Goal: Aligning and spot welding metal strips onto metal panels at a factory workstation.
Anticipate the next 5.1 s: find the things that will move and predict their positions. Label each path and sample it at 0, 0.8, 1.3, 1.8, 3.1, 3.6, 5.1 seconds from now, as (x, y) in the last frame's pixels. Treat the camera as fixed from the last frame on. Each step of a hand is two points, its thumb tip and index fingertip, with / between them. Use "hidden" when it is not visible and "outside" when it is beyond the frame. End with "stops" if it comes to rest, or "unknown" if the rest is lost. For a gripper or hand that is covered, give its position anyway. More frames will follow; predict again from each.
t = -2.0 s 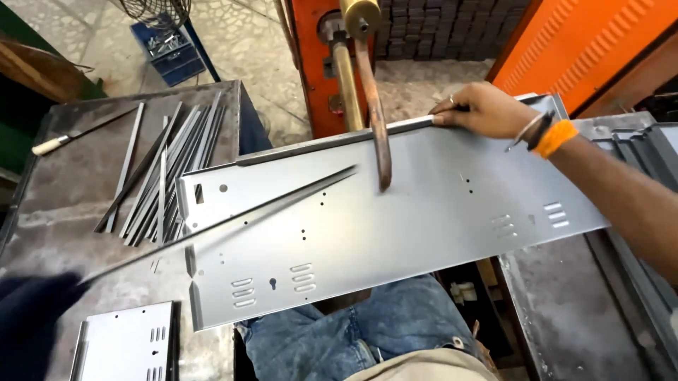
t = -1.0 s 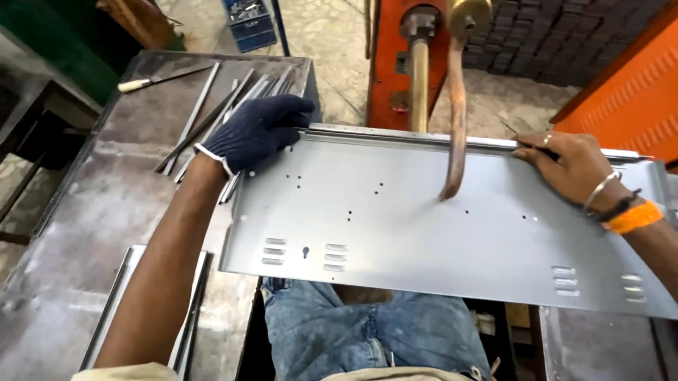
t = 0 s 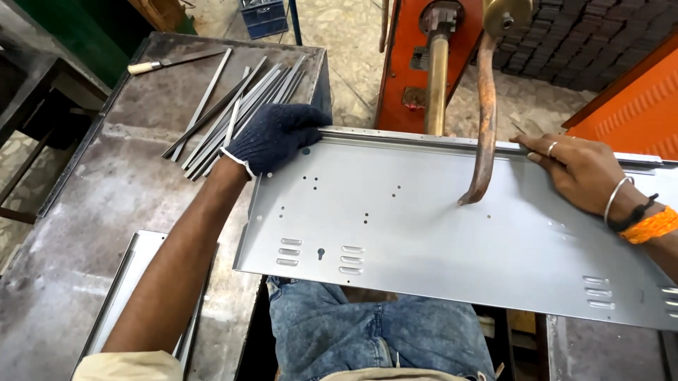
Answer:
grey louvered metal panel: (456, 222) (445, 220) (439, 260) (469, 271) (571, 299) (549, 285) (343, 258)
long metal guide bar: (477, 150) (479, 151) (473, 185) (496, 193) (601, 221) (572, 208) (389, 179)
thin metal strip: (477, 144) (475, 145) (468, 180) (495, 187) (596, 215) (567, 202) (369, 174)
left hand: (320, 133)/(327, 121) (311, 140)/(326, 125) (304, 174)/(322, 158) (339, 178)/(350, 168) (433, 159)/(445, 132) (427, 185)/(427, 159) (409, 193)/(401, 187)
right hand: (535, 157)/(522, 140) (531, 158)/(545, 158) (523, 197)/(540, 198) (554, 210)/(574, 209) (640, 232)/outside (607, 223)/(645, 230) (491, 201)/(501, 195)

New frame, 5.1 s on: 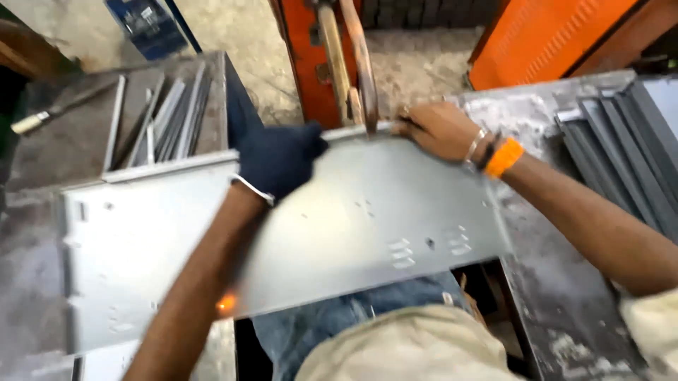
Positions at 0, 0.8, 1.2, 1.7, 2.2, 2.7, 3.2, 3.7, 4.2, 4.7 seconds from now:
grey louvered metal panel: (286, 233) (250, 253) (310, 269) (307, 270) (226, 313) outside hidden hidden hidden hidden
grey louvered metal panel: (665, 111) (665, 111) (665, 111) (665, 111) (665, 111) (665, 111) (665, 111) (665, 111) outside (622, 168)
long metal guide bar: (302, 143) (268, 171) (352, 197) (375, 203) (392, 215) (296, 225) (507, 226) outside (675, 183) (655, 154)
thin metal strip: (281, 145) (242, 173) hidden hidden hidden hidden hidden hidden hidden hidden
left hand: (323, 150)/(315, 146) (287, 175)/(277, 174) (340, 212)/(332, 198) (330, 220)/(322, 203) (180, 272)/(182, 271) (166, 274)/(161, 264) (484, 229)/(490, 225) (522, 239)/(522, 241) (607, 225)/(602, 221) (506, 182)/(504, 167)
right hand: (401, 131)/(408, 123) (407, 159)/(386, 129) (385, 213)/(383, 176) (429, 199)/(433, 189) (430, 227)/(439, 223) (341, 232)/(348, 227) (537, 232)/(540, 222) (674, 206)/outside (635, 183)/(655, 181) (639, 152)/(629, 143)

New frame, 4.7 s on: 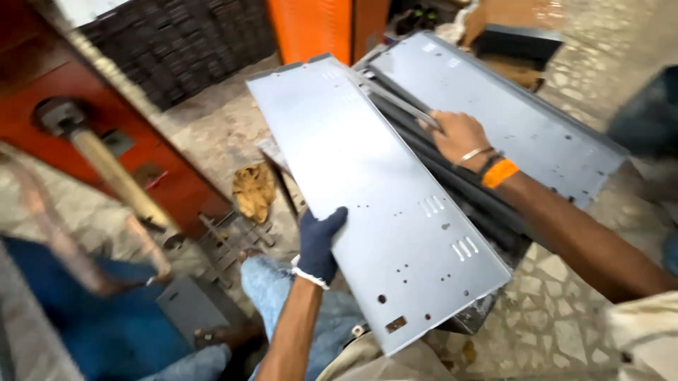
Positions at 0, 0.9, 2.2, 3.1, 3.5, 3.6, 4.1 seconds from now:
grey louvered metal panel: (371, 196) (161, 317) (133, 289) outside (69, 312) (83, 318) (156, 281)
long metal guide bar: (434, 125) (282, 173) (201, 163) (183, 172) (185, 169) (178, 176) (165, 185)
thin metal strip: hidden hidden hidden (36, 346) (20, 379) outside outside
left hand: (345, 213)/(341, 198) (115, 361)/(121, 337) outside outside outside outside outside
right hand: (423, 130)/(415, 125) (292, 185)/(293, 182) (199, 170)/(214, 164) (209, 174)/(214, 167) (199, 168)/(202, 159) (186, 175)/(187, 165) (169, 181)/(175, 173)

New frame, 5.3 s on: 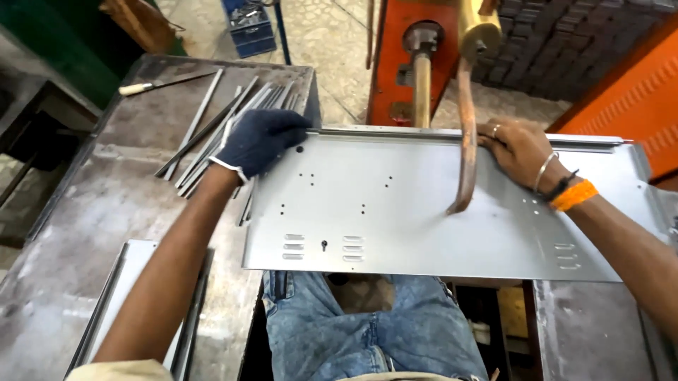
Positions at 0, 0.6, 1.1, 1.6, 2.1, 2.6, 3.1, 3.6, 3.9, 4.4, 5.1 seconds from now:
grey louvered metal panel: (445, 206) (452, 202) (444, 204) (440, 212) (454, 281) (462, 294) (519, 307) (568, 316) (581, 319) (579, 326) (558, 310)
long metal guide bar: (461, 139) (460, 138) (453, 139) (449, 147) (475, 198) (478, 214) (537, 225) (584, 235) (596, 235) (590, 241) (573, 226)
thin metal strip: (461, 132) (459, 133) (453, 133) (450, 140) (473, 193) (476, 209) (532, 220) (579, 228) (591, 229) (585, 234) (568, 220)
left hand: (303, 133)/(305, 123) (309, 129)/(312, 120) (314, 127)/(319, 112) (315, 135)/(312, 127) (318, 177)/(309, 165) (327, 192)/(317, 177) (386, 201)/(377, 186) (434, 193)/(435, 167) (424, 167)/(435, 141) (427, 162)/(446, 141) (430, 168)/(431, 132)
right hand: (484, 138)/(478, 132) (478, 146)/(468, 128) (480, 145)/(468, 130) (509, 150)/(515, 143) (537, 202)/(548, 205) (543, 225)/(549, 218) (590, 240)/(610, 237) (635, 239)/(674, 250) (654, 248)/outside (665, 261)/outside (634, 243)/(665, 247)

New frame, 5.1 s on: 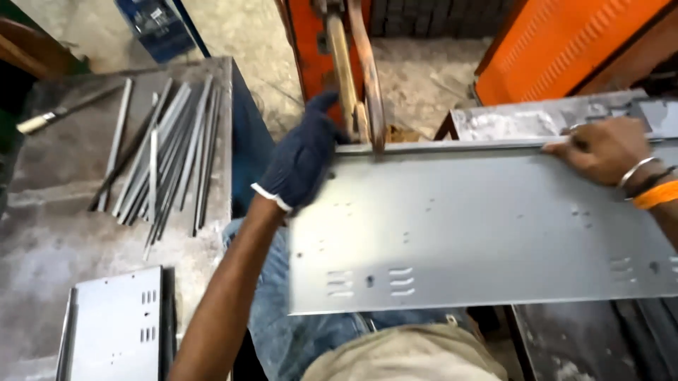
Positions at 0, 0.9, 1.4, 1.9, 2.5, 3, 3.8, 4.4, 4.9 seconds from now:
grey louvered metal panel: (493, 225) (335, 223) (325, 248) (301, 239) (243, 264) (270, 274) (307, 293) (307, 302) (304, 298)
long metal guide bar: (487, 147) (344, 149) (344, 167) (324, 156) (274, 185) (294, 201) (353, 230) (348, 259) (344, 267)
thin metal strip: (482, 143) (334, 145) (328, 167) (297, 156) (243, 186) (267, 204) hidden hidden hidden
left hand: (334, 127)/(333, 93) (322, 165)/(316, 132) (333, 175)/(329, 170) (319, 165)/(312, 160) (255, 195)/(248, 190) (276, 210)/(269, 203) (311, 241)/(310, 232) (311, 263)/(315, 242) (313, 273)/(316, 243)
right hand: (547, 148)/(574, 144) (431, 136)/(447, 127) (418, 155)/(432, 147) (406, 150)/(415, 140) (423, 169)/(404, 157) (420, 173)/(398, 158) (433, 203)/(435, 194) (387, 261)/(372, 236) (385, 270)/(371, 244)

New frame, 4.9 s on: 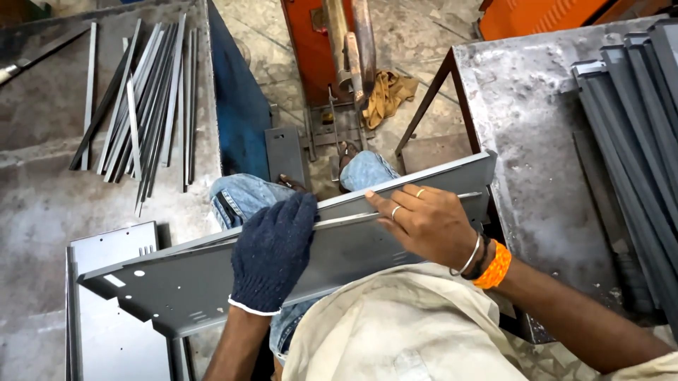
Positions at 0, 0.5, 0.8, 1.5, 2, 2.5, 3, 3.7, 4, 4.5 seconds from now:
grey louvered metal panel: (297, 254) (291, 251) (272, 250) (276, 270) (279, 271) (259, 239) (98, 380) (60, 375) (60, 375) hidden
long metal guide bar: (339, 221) (350, 196) (500, 165) (294, 127) (330, 126) (282, 122) (277, 182) (312, 209) (430, 204) (639, 192)
left hand: (305, 228)/(308, 197) (303, 217)/(290, 189) (267, 194)/(272, 190) (302, 221)/(293, 212) (305, 235)/(297, 215) (240, 206)/(234, 205) (28, 342)/(36, 346) (251, 191)/(266, 191) (366, 177)/(378, 177) (471, 174)/(477, 174)
right hand: (382, 224)/(367, 197) (400, 192)/(407, 179) (571, 183)/(585, 184) (345, 196)/(359, 210) (353, 202)/(364, 215) (353, 206)/(369, 212) (337, 222)/(343, 216) (345, 227)/(352, 213) (413, 206)/(421, 195) (628, 189)/(647, 178)

